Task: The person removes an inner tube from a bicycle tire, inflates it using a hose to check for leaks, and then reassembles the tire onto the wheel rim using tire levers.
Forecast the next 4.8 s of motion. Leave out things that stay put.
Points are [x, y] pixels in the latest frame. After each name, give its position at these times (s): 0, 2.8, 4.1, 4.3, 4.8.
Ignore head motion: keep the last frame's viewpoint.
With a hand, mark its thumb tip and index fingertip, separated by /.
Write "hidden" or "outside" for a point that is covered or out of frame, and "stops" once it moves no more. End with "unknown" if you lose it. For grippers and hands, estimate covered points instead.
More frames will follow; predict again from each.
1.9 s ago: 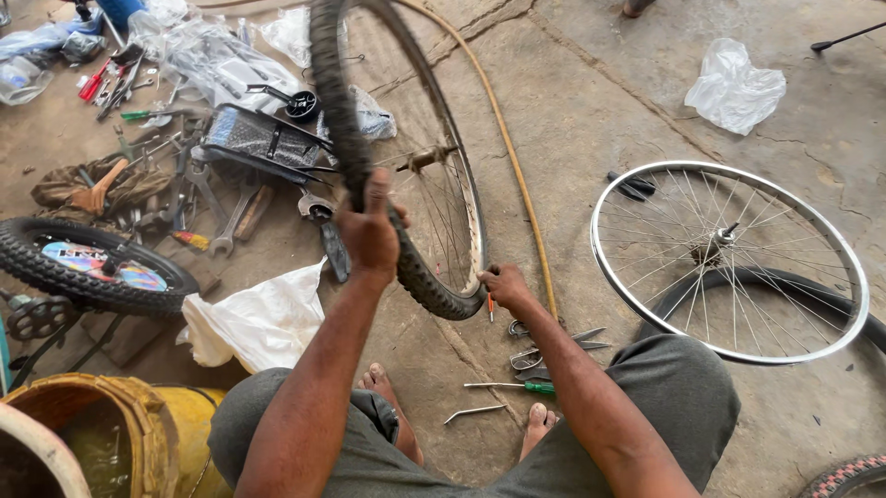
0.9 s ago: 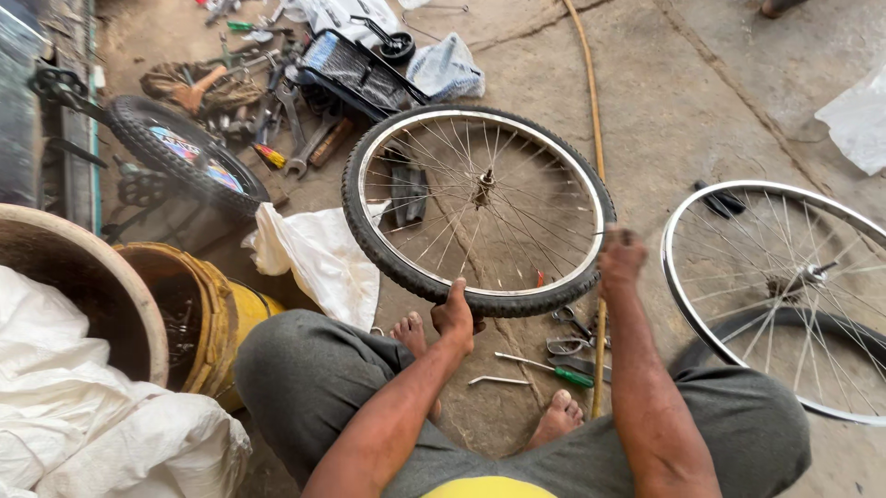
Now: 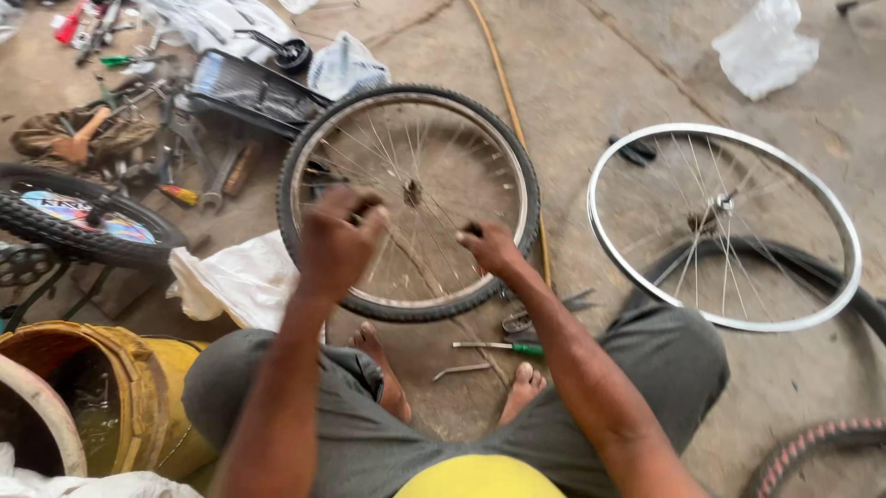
bicycle wheel with black knobby tire: [410, 201] [410, 201] [396, 126] [447, 118] [484, 133]
left hand: [384, 215]/[381, 207] [9, 267]/[99, 251] [354, 156]/[321, 175] [365, 116]/[317, 98] [412, 126]/[370, 82]
right hand: [453, 236]/[456, 233] [581, 254]/[583, 234] [420, 286]/[421, 275] [425, 240]/[421, 226] [495, 96]/[506, 25]

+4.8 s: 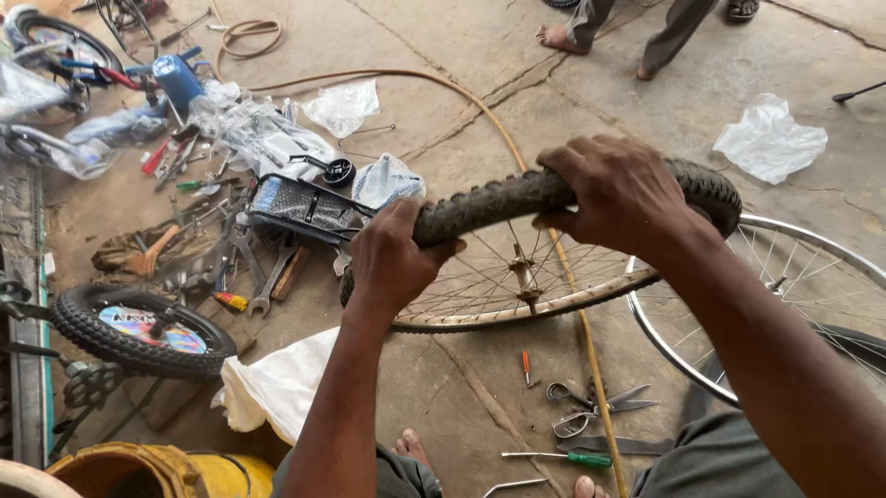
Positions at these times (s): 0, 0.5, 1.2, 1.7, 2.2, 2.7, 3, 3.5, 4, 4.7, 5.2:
bicycle wheel with black knobby tire: [533, 252] [530, 252] [525, 249] [504, 257] [509, 241] [530, 263] [487, 260] [495, 260] [492, 254] [483, 274] [464, 275]
left hand: [464, 247]/[425, 212] [469, 253]/[421, 230] [387, 288]/[371, 256] [425, 263]/[396, 211] [423, 203]/[379, 197] [458, 253]/[431, 243] [380, 268]/[359, 247] [398, 242]/[353, 207] [453, 227]/[410, 182] [448, 251]/[388, 225] [375, 254]/[323, 227]
right hand: [540, 217]/[545, 161] [527, 223]/[554, 178] [514, 200]/[542, 152] [488, 222]/[489, 162] [484, 162]/[518, 130] [519, 206]/[570, 183] [595, 148]/[590, 157] [603, 217]/[624, 175] [490, 217]/[501, 173] [477, 252]/[501, 212] [598, 172]/[588, 185]

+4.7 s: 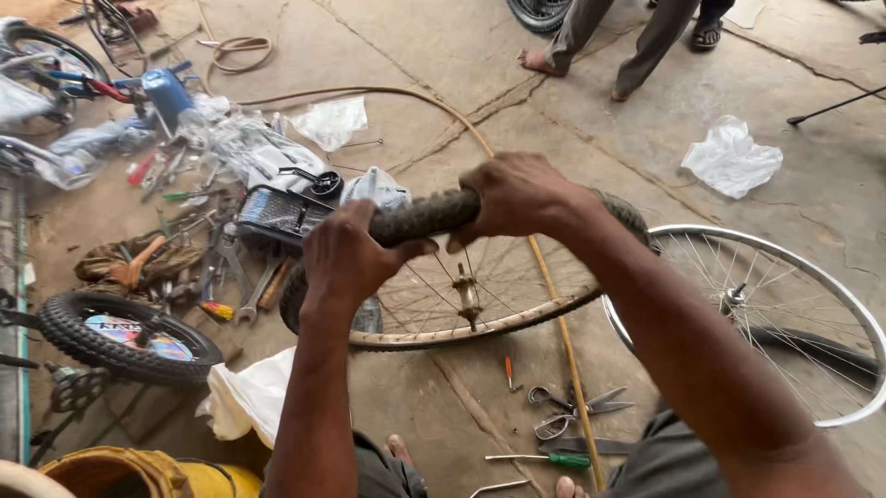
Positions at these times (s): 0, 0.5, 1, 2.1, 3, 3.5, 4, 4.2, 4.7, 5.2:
bicycle wheel with black knobby tire: [465, 277] [448, 279] [472, 266] [466, 266] [456, 286] [476, 260] [457, 251] [461, 262] [458, 282] [475, 289]
left hand: [432, 254]/[376, 231] [364, 257]/[315, 232] [417, 253]/[366, 202] [405, 245]/[351, 226] [390, 277]/[334, 236] [431, 240]/[384, 213] [408, 202]/[358, 190] [421, 233]/[366, 219] [405, 262]/[353, 242] [401, 281]/[354, 229]
right hand: [459, 255]/[481, 218] [569, 183]/[561, 195] [635, 173]/[620, 184] [469, 229]/[501, 194] [648, 224]/[613, 230] [498, 221]/[512, 180] [458, 179]/[485, 142] [473, 212]/[504, 177] [528, 212]/[533, 190] [664, 230]/[646, 234]

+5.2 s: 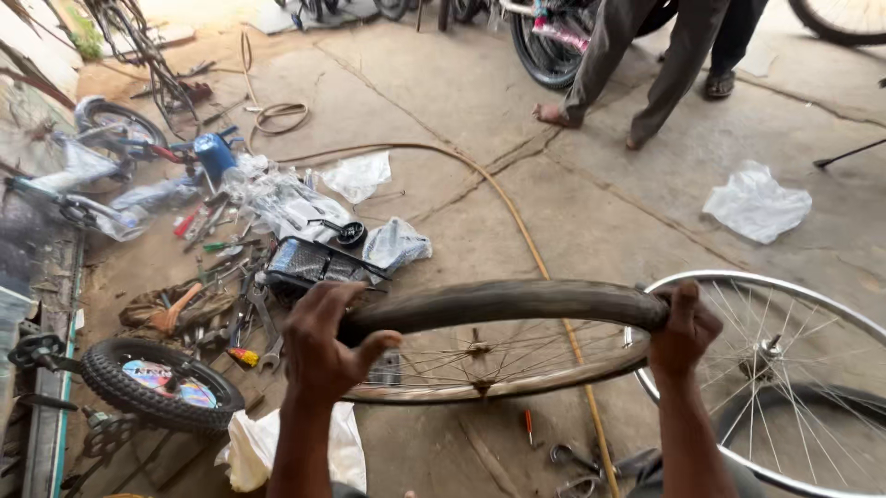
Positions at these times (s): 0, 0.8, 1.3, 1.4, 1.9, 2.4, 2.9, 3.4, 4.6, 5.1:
bicycle wheel with black knobby tire: [485, 343] [482, 318] [482, 311] [485, 316] [493, 332] [497, 334] [487, 332] [506, 332] [484, 315] [484, 330]
left hand: [407, 337]/[365, 286] [438, 279]/[395, 269] [451, 256]/[406, 247] [463, 268]/[412, 253] [486, 289]/[432, 289] [429, 297]/[390, 276] [380, 296]/[360, 287] [332, 283]/[341, 292] [465, 293]/[426, 271] [446, 300]/[400, 279]
right hand: [680, 282]/[662, 285] [502, 263]/[523, 228] [502, 245]/[535, 212] [514, 259]/[539, 220] [542, 268]/[575, 257] [547, 276]/[577, 245] [571, 256]/[576, 231] [736, 270]/[696, 286] [526, 279]/[542, 249] [501, 288]/[507, 242]

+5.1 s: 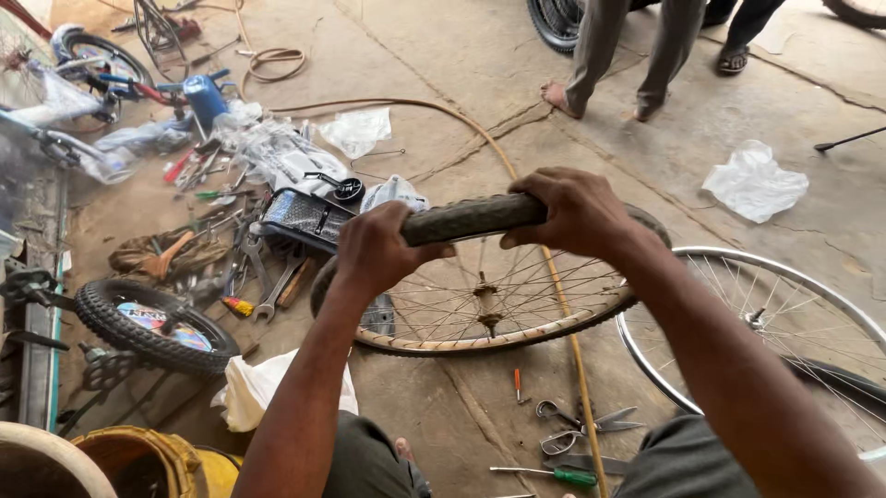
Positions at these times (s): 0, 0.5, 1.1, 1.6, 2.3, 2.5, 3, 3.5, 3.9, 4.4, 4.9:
bicycle wheel with black knobby tire: [489, 284] [436, 279] [436, 245] [450, 266] [457, 291] [461, 301] [497, 258] [493, 244] [507, 268] [516, 290] [505, 289]
left hand: [452, 252]/[406, 230] [411, 235]/[374, 195] [433, 173]/[394, 147] [475, 216]/[423, 203] [477, 257]/[416, 220] [468, 277]/[416, 237] [470, 222]/[439, 193] [471, 177]/[437, 156] [492, 228]/[446, 198] [503, 245]/[451, 237] [466, 255]/[421, 228]
right hand: [509, 243]/[518, 197] [508, 242]/[512, 199] [475, 173]/[504, 154] [520, 209]/[544, 189] [666, 249]/[625, 256] [686, 272]/[652, 292] [507, 220]/[520, 183] [499, 176]/[526, 150] [520, 222]/[553, 186] [526, 239]/[561, 225] [519, 250]/[539, 199]

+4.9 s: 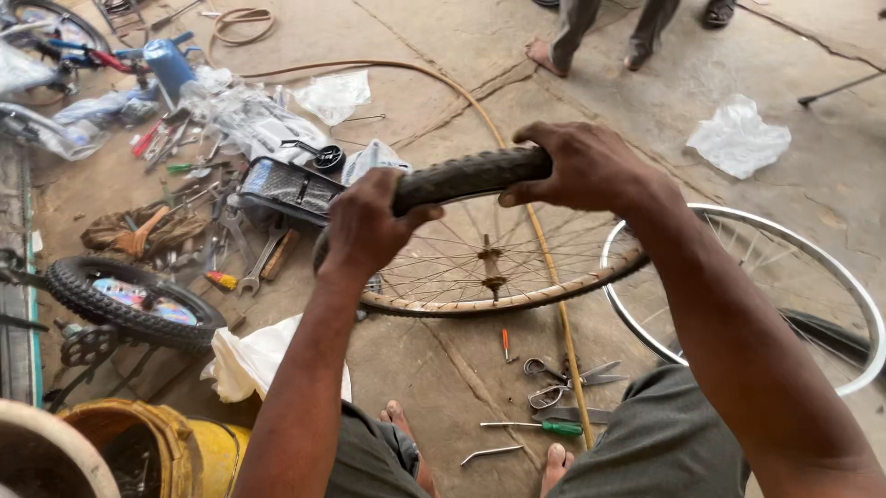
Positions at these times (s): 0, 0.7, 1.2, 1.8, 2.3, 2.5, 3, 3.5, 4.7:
bicycle wheel with black knobby tire: [487, 246] [485, 244] [429, 241] [429, 239] [435, 229] [431, 226] [432, 208] [436, 222] [459, 241]
bent metal tire lever: [491, 451] [491, 451] [491, 451] [491, 451] [491, 451] [491, 451] [486, 446] [469, 430] [565, 293]
left hand: [447, 212]/[400, 187] [413, 218]/[365, 202] [406, 195]/[349, 175] [414, 185]/[361, 153] [449, 194]/[403, 148] [423, 197]/[377, 164] [455, 190]/[401, 149] [456, 190]/[415, 163] [498, 167]/[467, 175]
right hand: [500, 206]/[520, 153] [455, 201]/[471, 157] [468, 199]/[493, 171] [468, 189]/[495, 159] [620, 228]/[631, 214] [538, 328]/[540, 323] [483, 438]/[487, 442] [482, 425]/[482, 423] [572, 304]/[564, 306]

